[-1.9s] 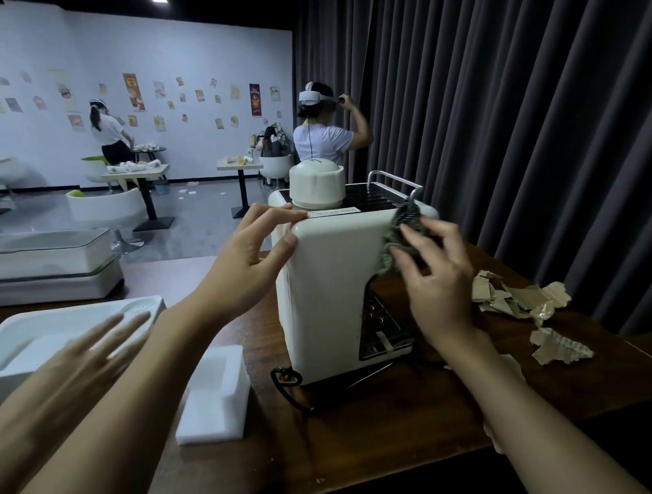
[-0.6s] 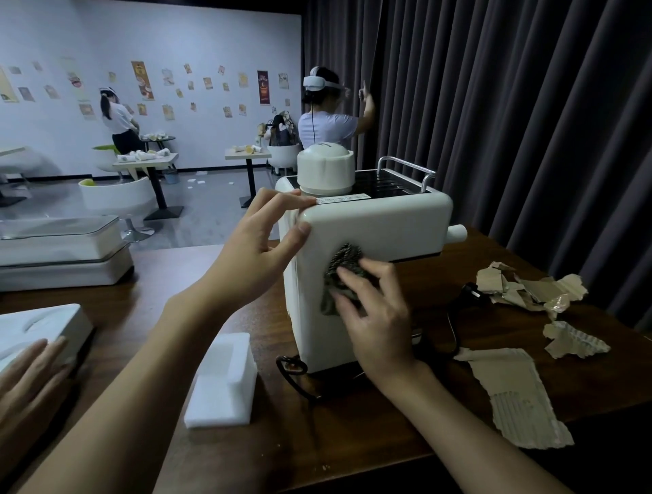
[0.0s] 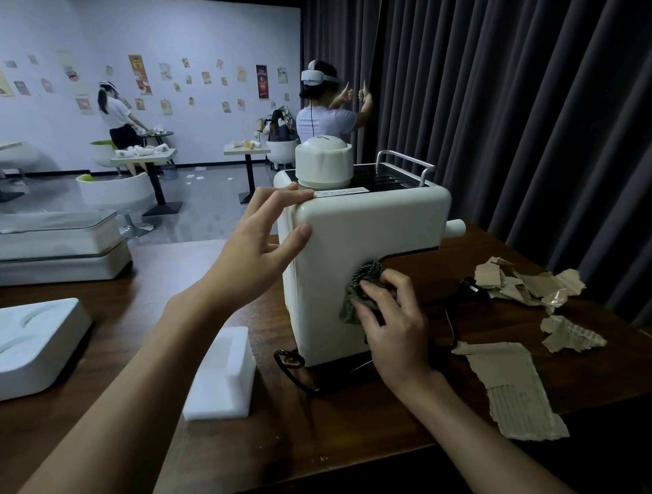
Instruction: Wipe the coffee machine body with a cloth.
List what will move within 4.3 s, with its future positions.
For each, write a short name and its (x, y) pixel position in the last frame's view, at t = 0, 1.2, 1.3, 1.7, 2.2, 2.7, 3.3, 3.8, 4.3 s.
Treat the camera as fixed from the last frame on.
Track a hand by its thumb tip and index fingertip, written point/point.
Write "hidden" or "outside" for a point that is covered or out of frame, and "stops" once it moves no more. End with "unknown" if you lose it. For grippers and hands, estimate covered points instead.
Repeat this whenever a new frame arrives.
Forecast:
dark green cloth: (362, 286) (340, 330) (349, 330) (328, 346) (339, 356) (387, 338) (378, 344) (327, 356) (329, 340)
left hand: (310, 223)/(316, 193) (313, 264)/(306, 192) stops
right hand: (360, 300)/(365, 282) (338, 349)/(341, 329) (348, 349)/(351, 331) (315, 357)/(334, 351) (327, 363)/(354, 340) (389, 341)/(406, 326) (374, 346)/(392, 332) (316, 364)/(335, 349) (319, 345)/(339, 332)

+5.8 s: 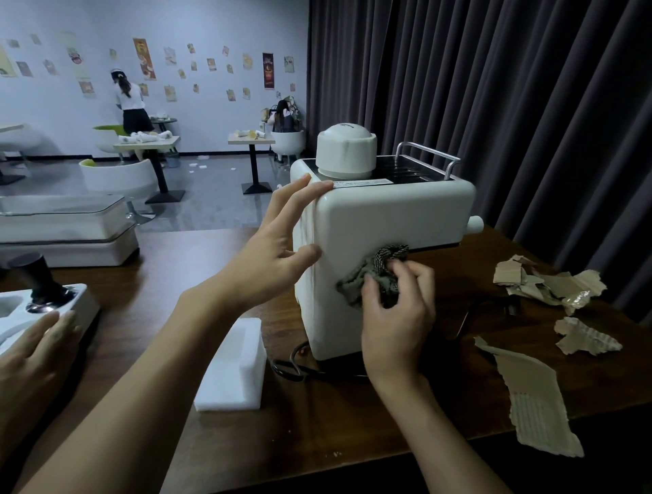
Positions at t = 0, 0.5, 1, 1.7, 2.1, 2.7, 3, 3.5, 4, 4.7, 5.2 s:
dark green cloth: (375, 273) (384, 247) (367, 238) (409, 229) (410, 212) (330, 211) (395, 203) (372, 209) (410, 180) (435, 184) (409, 167)
left hand: (318, 248)/(338, 184) (322, 237)/(337, 182) (321, 253)/(337, 183) (330, 258)/(337, 183) (330, 259)/(338, 184) (331, 260)/(314, 174) (341, 257)/(313, 177) (341, 247)/(319, 182) (362, 169)/(330, 130) (369, 181)/(334, 129) (366, 184)/(339, 134)
right hand: (371, 277)/(390, 263) (387, 254)/(402, 235) (341, 252)/(371, 230) (405, 242)/(420, 225) (420, 224)/(430, 181) (348, 221)/(332, 185) (416, 214)/(400, 174) (391, 217)/(369, 178) (400, 173)/(388, 142) (428, 176)/(402, 151) (397, 156)/(380, 151)

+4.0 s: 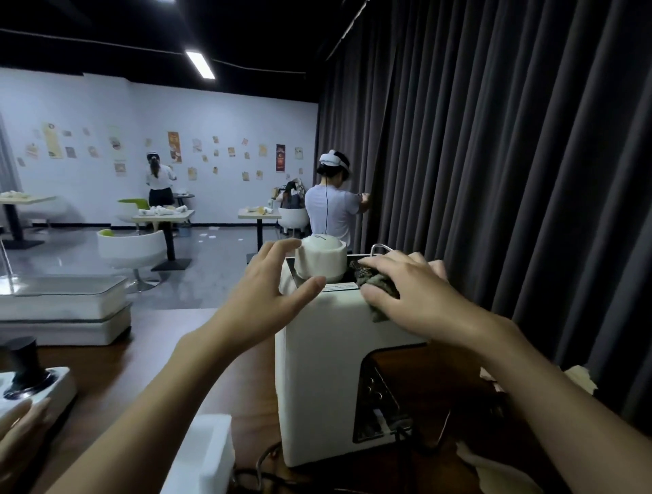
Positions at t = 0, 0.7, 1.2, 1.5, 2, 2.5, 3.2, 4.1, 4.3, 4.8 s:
dark green cloth: (374, 285) (396, 290) (376, 270) (363, 265) (363, 265) (363, 261) (396, 244) (443, 281) (430, 258) (367, 258)
left hand: (327, 280)/(305, 241) (332, 290)/(309, 240) (328, 295)/(313, 245) (320, 295)/(304, 268) (318, 295)/(303, 270) (318, 295)/(305, 268) (316, 297)/(304, 271) (317, 295)/(306, 273) (318, 296)/(306, 271) (317, 296)/(307, 267)
right hand: (363, 280)/(355, 251) (388, 283)/(367, 259) (364, 262)/(352, 254) (360, 264)/(351, 260) (363, 262)/(345, 257) (371, 254)/(349, 256) (398, 246)/(389, 235) (445, 282)/(430, 269) (435, 255)/(419, 240) (378, 251)/(363, 250)

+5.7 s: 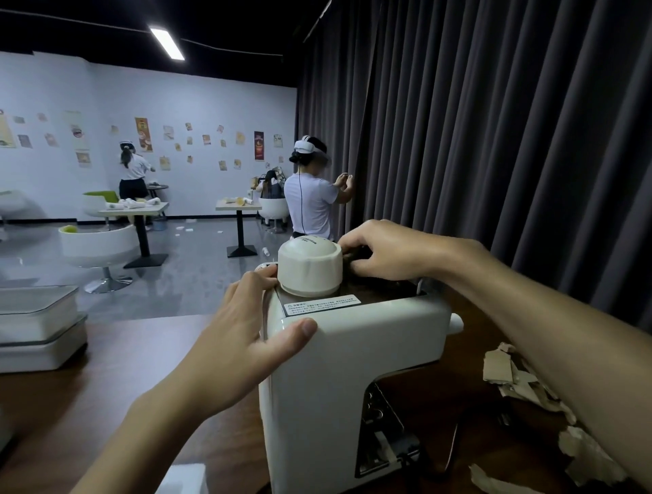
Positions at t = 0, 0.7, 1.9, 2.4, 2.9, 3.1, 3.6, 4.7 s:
dark green cloth: (352, 260) (362, 301) (402, 315) (466, 303) (514, 318) (536, 335) (397, 339) (381, 301)
white coffee machine: (341, 369) (333, 376) (352, 399) (397, 401) (423, 406) (431, 415) stops
left hand: (312, 325)/(294, 277) (297, 348)/(283, 281) (388, 396)/(304, 294) (431, 387)/(349, 319) (454, 394)/(391, 336) (449, 384)/(405, 334) (405, 344)/(400, 299) (384, 303)/(389, 309)
right hand: (350, 266)/(327, 265) (371, 310)/(338, 286) (431, 317)/(396, 296) (479, 302)/(460, 285) (519, 331)/(487, 302) (529, 351)/(507, 309) (411, 373)/(396, 300) (452, 344)/(470, 242)

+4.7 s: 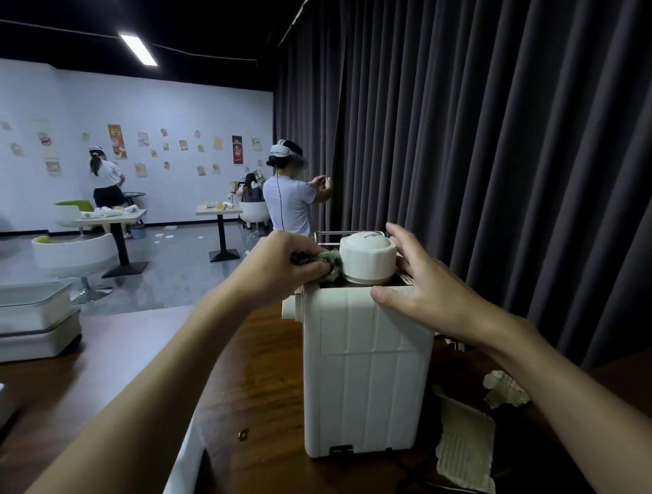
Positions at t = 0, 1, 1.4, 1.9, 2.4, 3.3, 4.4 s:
dark green cloth: (324, 265) (369, 289) (390, 291) (391, 295) (301, 251) (317, 271) (312, 270)
left hand: (326, 267)/(330, 271) (360, 300)/(367, 280) (392, 304)/(388, 284) (385, 304)/(384, 285) (296, 248)/(308, 224) (331, 268)/(333, 263) (331, 268)/(333, 267)
right hand: (370, 289)/(384, 219) (419, 290)/(411, 251) (429, 321)/(406, 267) (429, 326)/(408, 265) (398, 268)/(400, 224) (356, 271)/(368, 224) (376, 271)/(403, 203)

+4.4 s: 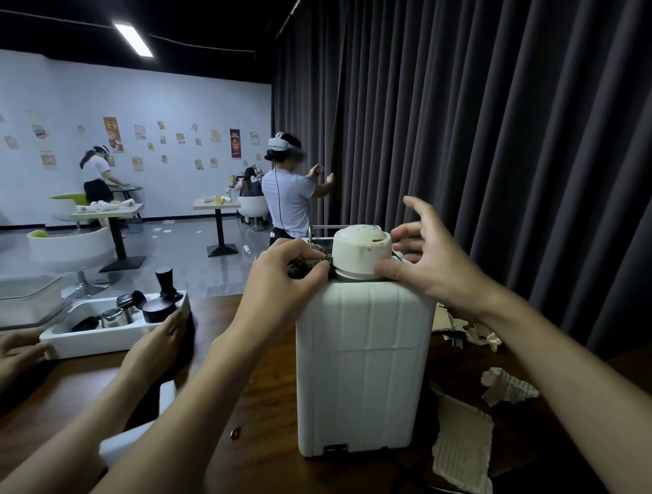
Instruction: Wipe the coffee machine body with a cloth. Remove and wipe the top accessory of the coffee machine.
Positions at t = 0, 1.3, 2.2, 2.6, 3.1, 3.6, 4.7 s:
dark green cloth: (306, 265) (309, 266) (309, 267) (309, 266) (310, 268) (310, 264) (503, 323)
round white coffee machine cap: (362, 251) (363, 248) (363, 247) (362, 246) (363, 245) (364, 233) (581, 337)
left hand: (325, 263)/(327, 262) (327, 261)/(329, 260) (325, 262)/(328, 261) (327, 261)/(329, 263) (326, 262)/(328, 262) (325, 261)/(330, 257) (511, 323)/(519, 294)
right hand: (372, 266)/(401, 195) (370, 266)/(411, 199) (369, 263)/(413, 204) (374, 263)/(415, 203) (364, 265)/(397, 197) (362, 252)/(370, 213) (544, 378)/(578, 303)

